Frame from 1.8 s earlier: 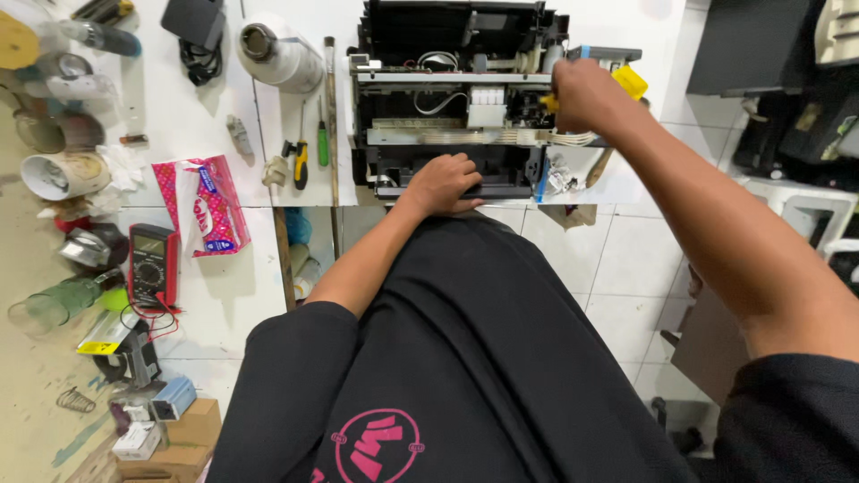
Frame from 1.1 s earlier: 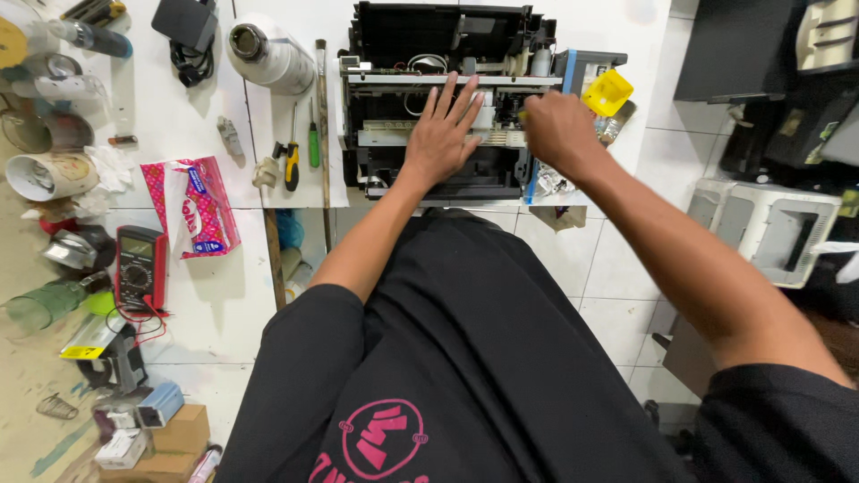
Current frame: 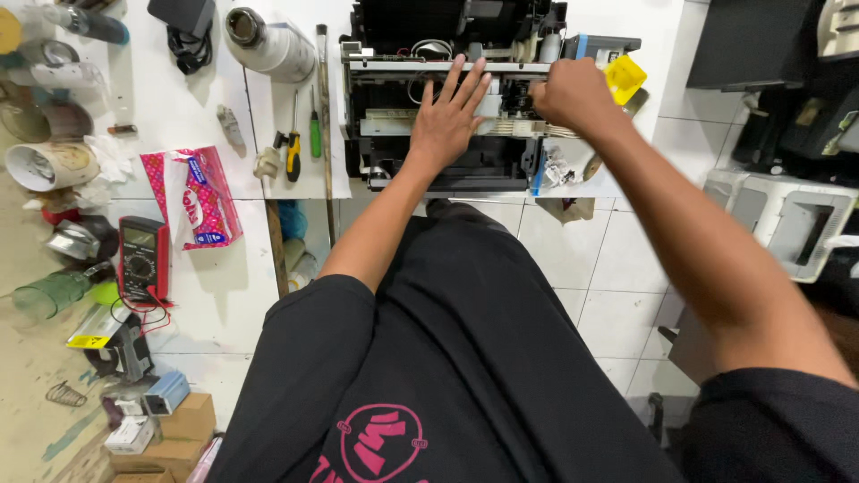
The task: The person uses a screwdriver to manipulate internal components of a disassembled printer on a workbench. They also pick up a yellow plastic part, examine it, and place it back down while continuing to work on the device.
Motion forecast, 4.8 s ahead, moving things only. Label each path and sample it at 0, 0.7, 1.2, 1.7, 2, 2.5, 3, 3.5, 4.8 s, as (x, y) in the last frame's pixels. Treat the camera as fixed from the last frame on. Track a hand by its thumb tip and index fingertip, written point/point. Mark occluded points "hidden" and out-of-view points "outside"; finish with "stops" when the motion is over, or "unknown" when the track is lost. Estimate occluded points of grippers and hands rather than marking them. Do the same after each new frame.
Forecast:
right hand: (533, 85)/(560, 98) (521, 111)/(531, 126) (547, 114)/(543, 108) (532, 108)/(542, 117) (546, 119)/(542, 108) (537, 88)/(555, 88) (547, 87)/(561, 111) (549, 101)/(541, 98) (522, 89)/(538, 104)

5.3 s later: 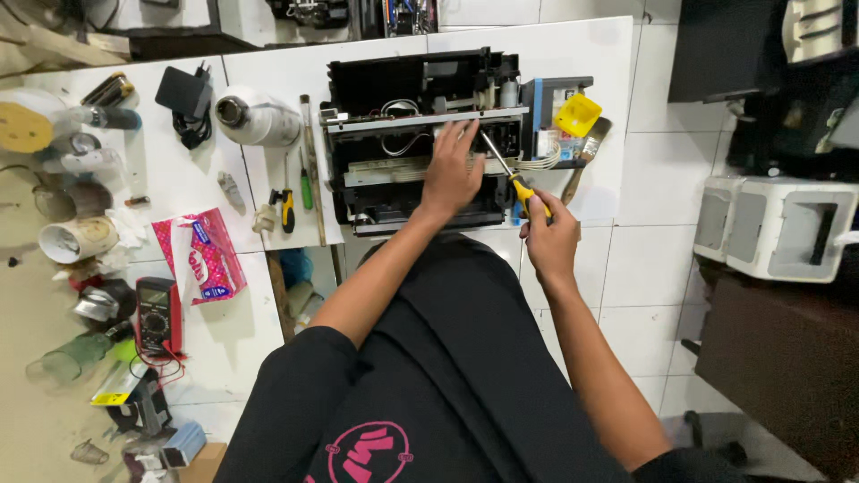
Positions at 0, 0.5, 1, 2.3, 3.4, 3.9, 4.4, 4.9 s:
yellow and black screwdriver: (515, 181) (491, 192) (473, 185) (476, 168) (470, 170) (469, 174) (480, 188) (482, 194)
small yellow plastic tray: (577, 115) (577, 115) (574, 116) (530, 137) (526, 143) (520, 147) (523, 165) (523, 172)
left hand: (479, 153)/(477, 120) (502, 153)/(516, 148) (482, 155)/(493, 149) (516, 142)/(505, 138) (511, 148)/(504, 144) (511, 155)/(502, 151) (522, 178)/(513, 171) (524, 184)/(514, 175)
right hand: (536, 197)/(534, 189) (501, 211)/(504, 204) (590, 124)/(607, 121) (548, 142)/(552, 122) (518, 161)/(503, 156) (510, 161)/(500, 153) (511, 174)/(516, 175) (513, 182)/(519, 182)

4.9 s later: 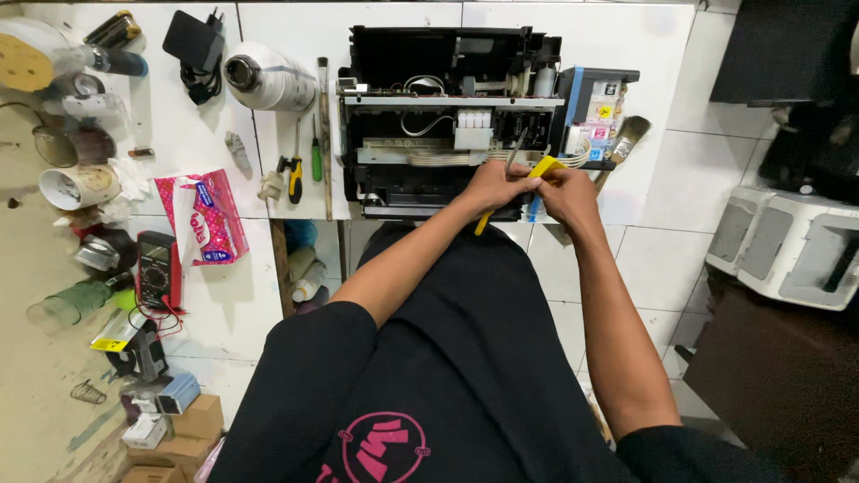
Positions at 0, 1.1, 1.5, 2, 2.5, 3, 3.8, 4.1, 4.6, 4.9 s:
yellow and black screwdriver: (499, 185) (499, 181) (503, 180) (491, 179) (493, 177) (490, 173) (442, 178) (438, 176) (430, 163) (454, 180)
small yellow plastic tray: (546, 168) (553, 166) (559, 163) (611, 109) (609, 106) (600, 104) stops
left hand: (545, 181)/(536, 169) (543, 165)/(532, 160) (548, 163)/(537, 158) (527, 161)/(523, 155) (525, 164)/(523, 160) (529, 163)/(530, 157) (487, 174)/(485, 168) (486, 171)/(482, 164) (465, 139)/(467, 133) (415, 102)/(423, 99)
right hand: (534, 177)/(540, 177) (598, 185)/(596, 189) (578, 166)/(574, 175) (630, 124)/(622, 139) (629, 107)/(614, 132) (613, 144)/(611, 130) (498, 158)/(518, 126) (486, 160)/(499, 125) (437, 199)/(446, 156) (458, 212)/(454, 172)

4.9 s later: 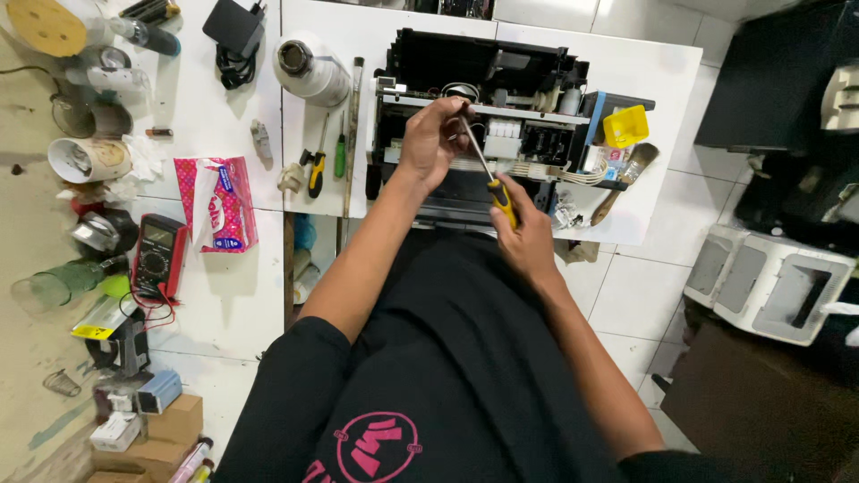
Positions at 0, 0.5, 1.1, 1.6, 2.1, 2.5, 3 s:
yellow and black screwdriver: (493, 180) (507, 182) (497, 188) (489, 200) (492, 202) (491, 200) (487, 191)
left hand: (461, 103)/(467, 101) (472, 113)/(474, 113) (459, 126)/(461, 126) (458, 136)/(456, 141) (460, 137)/(459, 140) (459, 136)/(458, 139) (440, 121)/(454, 135)
right hand: (493, 211)/(494, 172) (512, 211)/(514, 170) (503, 215)/(502, 178) (490, 224)/(493, 188) (489, 225)/(495, 191) (489, 223)/(494, 190) (484, 215)/(490, 182)

